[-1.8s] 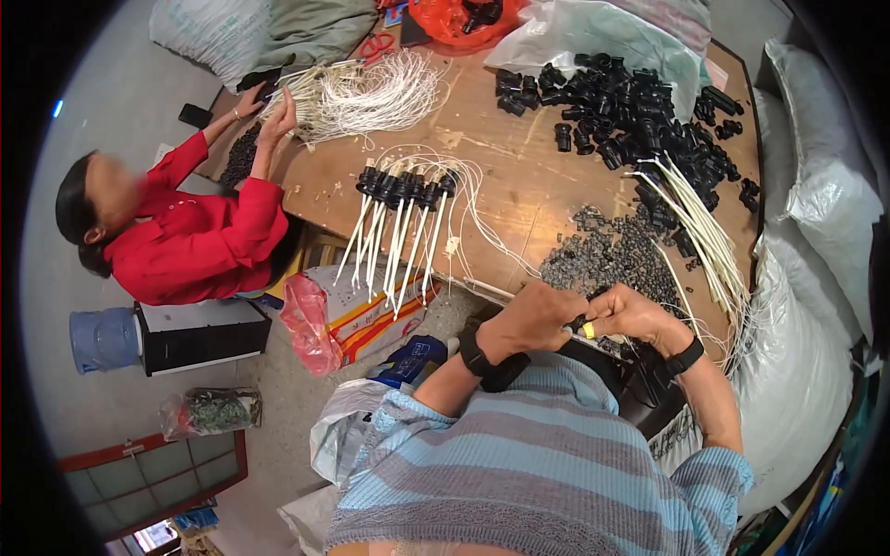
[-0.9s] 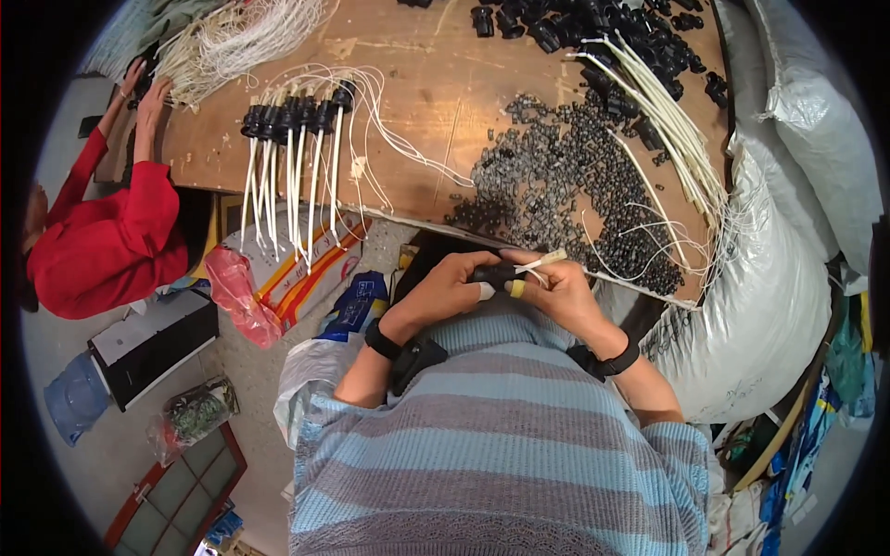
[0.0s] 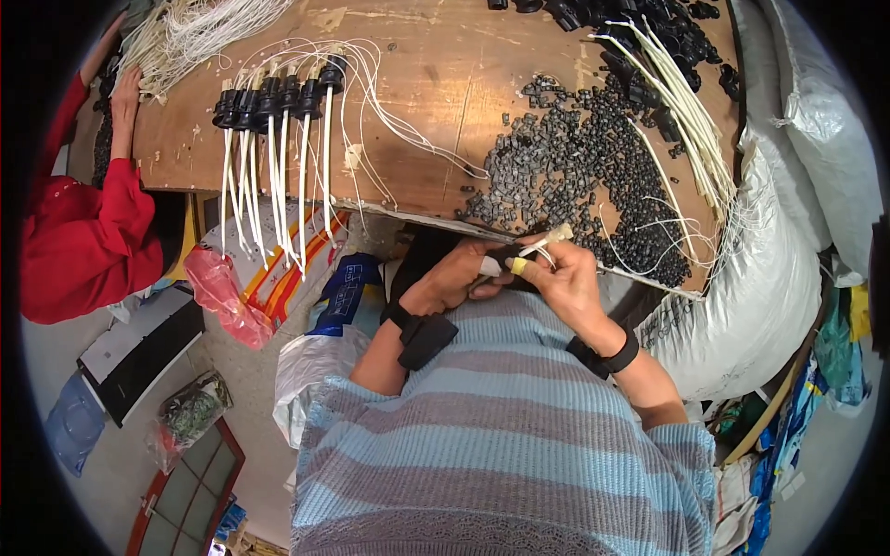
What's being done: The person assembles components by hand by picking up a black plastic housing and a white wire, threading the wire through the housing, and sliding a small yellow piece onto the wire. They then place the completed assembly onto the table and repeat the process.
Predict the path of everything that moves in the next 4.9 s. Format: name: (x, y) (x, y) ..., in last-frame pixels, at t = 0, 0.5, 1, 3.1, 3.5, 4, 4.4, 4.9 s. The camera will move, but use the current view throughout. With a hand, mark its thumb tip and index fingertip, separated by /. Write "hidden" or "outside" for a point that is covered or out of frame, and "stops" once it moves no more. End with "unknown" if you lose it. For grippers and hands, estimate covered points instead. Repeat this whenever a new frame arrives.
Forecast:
black housing with white wire assembly: (503, 259) (498, 224) (320, 94) hidden hidden hidden hidden hidden
white sleeved wire: (665, 181) (665, 181) (665, 181) (555, 148) (556, 157) (577, 185) (514, 128) (496, 157)
black plastic housing: hidden hidden hidden (493, 125) (507, 134) (582, 194) (514, 138) (519, 158)
left hand: (505, 266)/(526, 256) (478, 237)/(494, 205) (329, 111)/(310, 86) (506, 141)/(519, 131) (497, 140)/(536, 121) (574, 209)/(630, 177) (534, 145)/(539, 137) (495, 176)/(522, 141)
right hand: (514, 266)/(517, 247) (600, 236)/(602, 227) (541, 240)/(547, 216) (601, 190)/(592, 158) (627, 185)/(635, 156) (668, 221)/(706, 158) (573, 213)/(584, 180) (578, 178)/(579, 169)

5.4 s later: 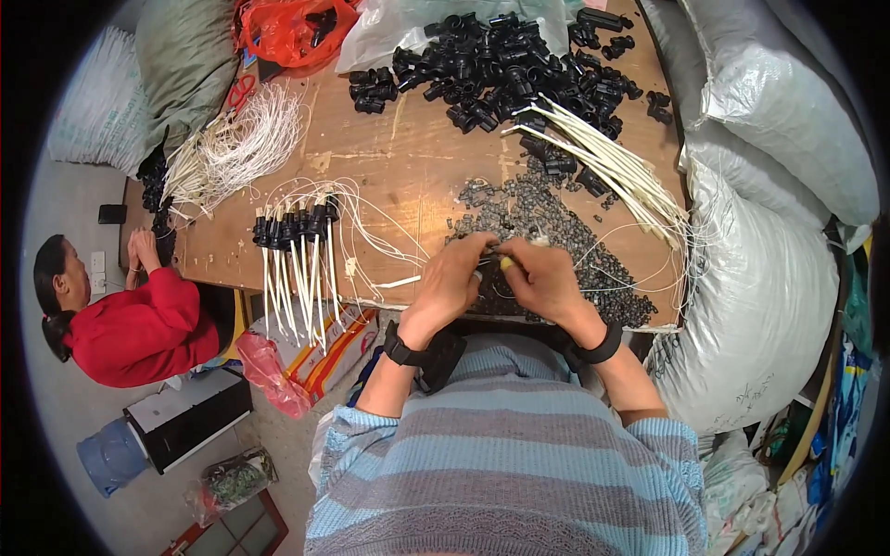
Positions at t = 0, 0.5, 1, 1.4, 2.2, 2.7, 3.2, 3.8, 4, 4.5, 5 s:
white sleeved wire: (459, 264) (477, 267) (472, 288) (474, 290) (480, 281) (482, 251) (482, 253) (464, 270) (472, 274) (324, 257) hidden
black plastic housing: (488, 253) (492, 267) (496, 283) (496, 285) (502, 274) (494, 253) (492, 252) (482, 267) (500, 272) (323, 227) hidden
left hand: (470, 268)/(490, 238) (473, 269)/(482, 256) (381, 268)/(382, 248) (419, 226)/(422, 208) (462, 262)/(465, 255) (484, 257)/(489, 239) (466, 251)/(469, 242) (476, 273)/(484, 251) (486, 280)/(496, 263) (323, 234)/(311, 219) (508, 177)/(532, 153)
right hand: (507, 264)/(500, 249) (499, 270)/(494, 254) (508, 277)/(505, 268) (507, 278)/(505, 271) (511, 262)/(509, 261) (505, 252)/(508, 253) (498, 265)/(510, 255) (509, 279)/(493, 255) (503, 284)/(514, 273) (504, 232)/(505, 217) (629, 198)/(634, 198)

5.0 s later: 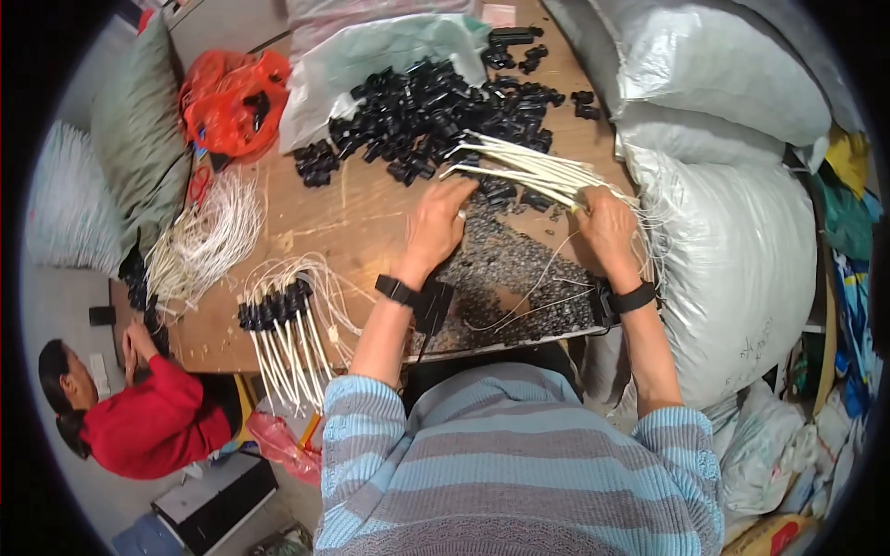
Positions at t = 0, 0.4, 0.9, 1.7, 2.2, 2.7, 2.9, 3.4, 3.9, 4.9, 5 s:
white sleeved wire: hidden (524, 218) (489, 223) (451, 278) (403, 267) (422, 279) (422, 290) (436, 301) (433, 294) (448, 320) (449, 320)
black plastic housing: hidden (456, 200) (420, 229) (406, 256) (398, 273) (432, 280) (437, 284) (449, 292) (452, 285) (463, 306) (464, 308)
left hand: (458, 216)/(474, 188) (448, 212)/(462, 187) (417, 241)/(426, 211) (458, 289)/(478, 258) (410, 281)/(405, 271) (426, 292)/(428, 267) (427, 301)/(435, 272) (447, 310)/(456, 272) (444, 296)/(436, 277) (397, 273)/(393, 249) (394, 268)/(394, 250)
right hand: (577, 202)/(582, 200) (565, 239)/(563, 232) (535, 248)/(528, 235) (536, 257)/(520, 223) (587, 241)/(577, 240) (475, 285)/(468, 278) (478, 283)/(468, 275) (470, 297)/(457, 285) (473, 288)/(465, 280) (471, 293)/(470, 291) (471, 294)/(470, 291)

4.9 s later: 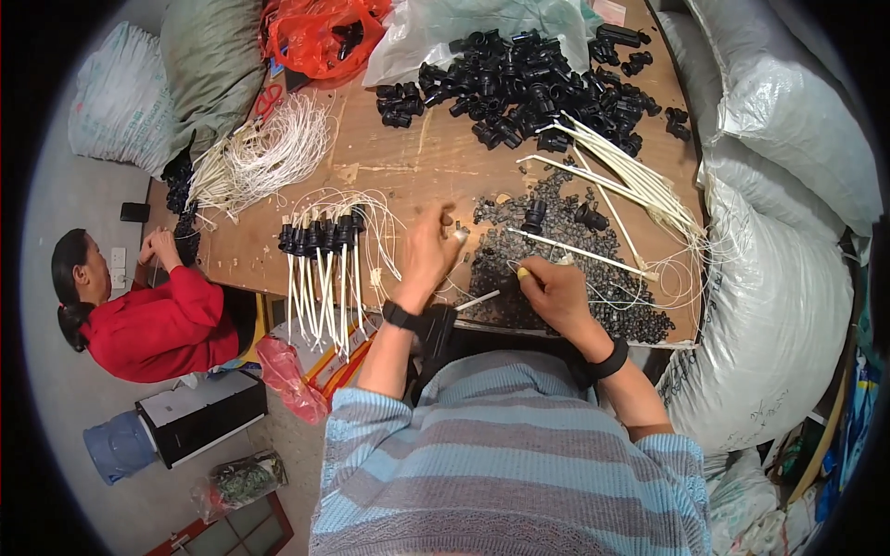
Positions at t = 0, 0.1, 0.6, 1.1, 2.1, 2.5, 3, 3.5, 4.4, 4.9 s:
white sleeved wire: (492, 295) (493, 295) (497, 279) (501, 262) (479, 275) (466, 281) (355, 271) hidden hidden hidden
black plastic housing: (512, 285) (511, 287) (512, 276) (512, 264) (512, 267) (530, 284) (359, 240) hidden hidden hidden
black plastic housing: (534, 215) (534, 215) (534, 215) (534, 215) (534, 215) (534, 215) (534, 215) (532, 214) (467, 218) hidden
white sleeved wire: (615, 213) (615, 213) (615, 213) (615, 213) (615, 213) (615, 213) (615, 213) (609, 210) (548, 246) (479, 280)
left hand: (452, 235)/(454, 210) (449, 229)/(454, 211) (517, 268)/(533, 254) (507, 263)/(511, 250) (507, 278)/(517, 256) (517, 286)/(524, 271) (368, 245)/(357, 231) (523, 222)/(532, 202) (473, 226)/(481, 205) (515, 280)/(536, 259)
right hand: (523, 274)/(522, 271) (522, 274)/(521, 272) (526, 256)/(522, 257) (530, 262)/(529, 262) (544, 284)/(532, 262) (535, 287)/(540, 277) (552, 251)/(552, 237) (626, 246)/(634, 242) (600, 279)/(594, 267) (554, 268)/(560, 260)

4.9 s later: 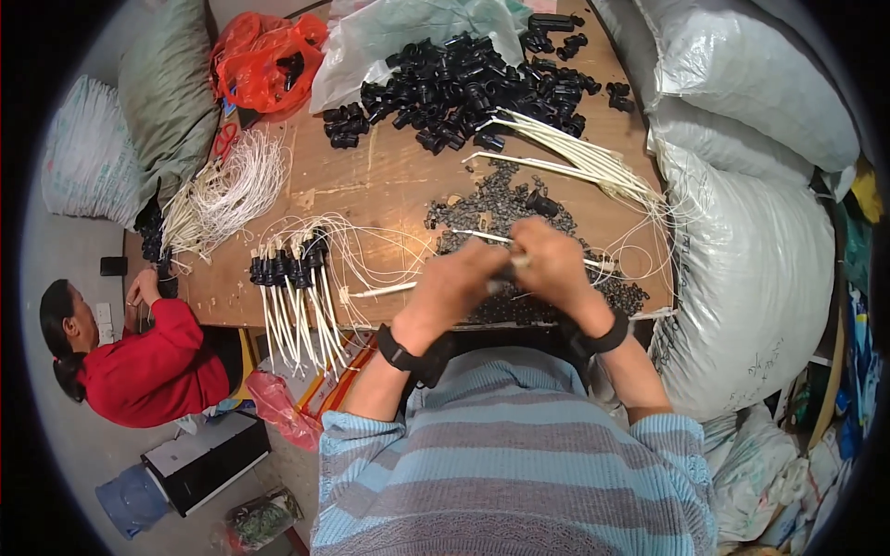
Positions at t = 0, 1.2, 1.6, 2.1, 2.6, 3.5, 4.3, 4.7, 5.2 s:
black plastic housing: hidden (454, 257) (462, 260) (467, 271) (480, 277) (489, 271) (483, 264) (489, 268) (487, 277)
white sleeved wire: (438, 281) (424, 281) (428, 283) (440, 279) (457, 283) (465, 277) (452, 273) (457, 281) (430, 282)
left hand: (479, 278)/(495, 253) (448, 272)/(457, 240) (453, 278)/(465, 244) (454, 273)/(465, 257) (386, 255)/(383, 245) (420, 229)/(423, 210) (475, 257)/(476, 242) (486, 281)/(498, 252) (482, 283)/(487, 271)
right hand: (514, 259)/(519, 250) (498, 264)/(490, 257) (488, 265)/(482, 256) (483, 274)/(476, 261) (496, 266)/(492, 261) (504, 258)/(502, 256) (492, 253)/(490, 253) (515, 241)/(504, 233) (499, 280)/(505, 275)

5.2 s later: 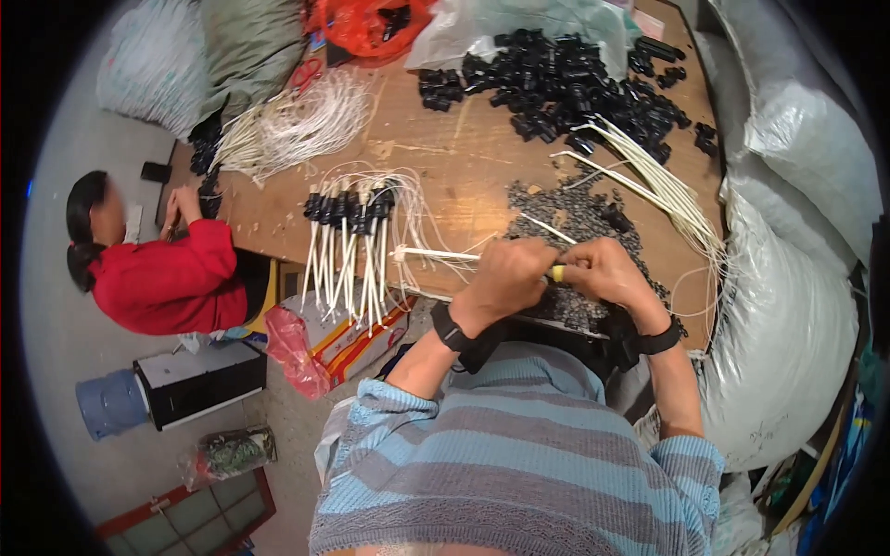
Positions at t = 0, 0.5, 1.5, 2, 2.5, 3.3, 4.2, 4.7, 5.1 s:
black plastic housing: (551, 270) (425, 226) hidden hidden hidden hidden hidden hidden hidden
white sleeved wire: (494, 260) (387, 246) hidden hidden hidden hidden hidden hidden hidden
white sleeved wire: (584, 249) (584, 249) (598, 259) (552, 237) (492, 229) (490, 245) (499, 276) (509, 277) (506, 275)
black plastic housing: (616, 220) (616, 220) (581, 199) (493, 210) (500, 225) (514, 241) (525, 262) (531, 273) (536, 263)
left hand: (540, 275)/(548, 264) (419, 231)/(421, 214) (566, 206)/(586, 188) (489, 219)/(502, 203) (505, 238)/(511, 219) (496, 251)/(516, 226) (509, 265)/(521, 256) (490, 245)/(495, 229) (531, 254)/(543, 232)
right hand: (558, 276)/(563, 273) (542, 242)/(536, 235) (627, 277)/(630, 276) (595, 271)/(590, 250) (612, 244)/(607, 247) (548, 250)/(541, 237) (530, 271)/(524, 259) (545, 265)/(543, 261) (539, 255)/(533, 251)

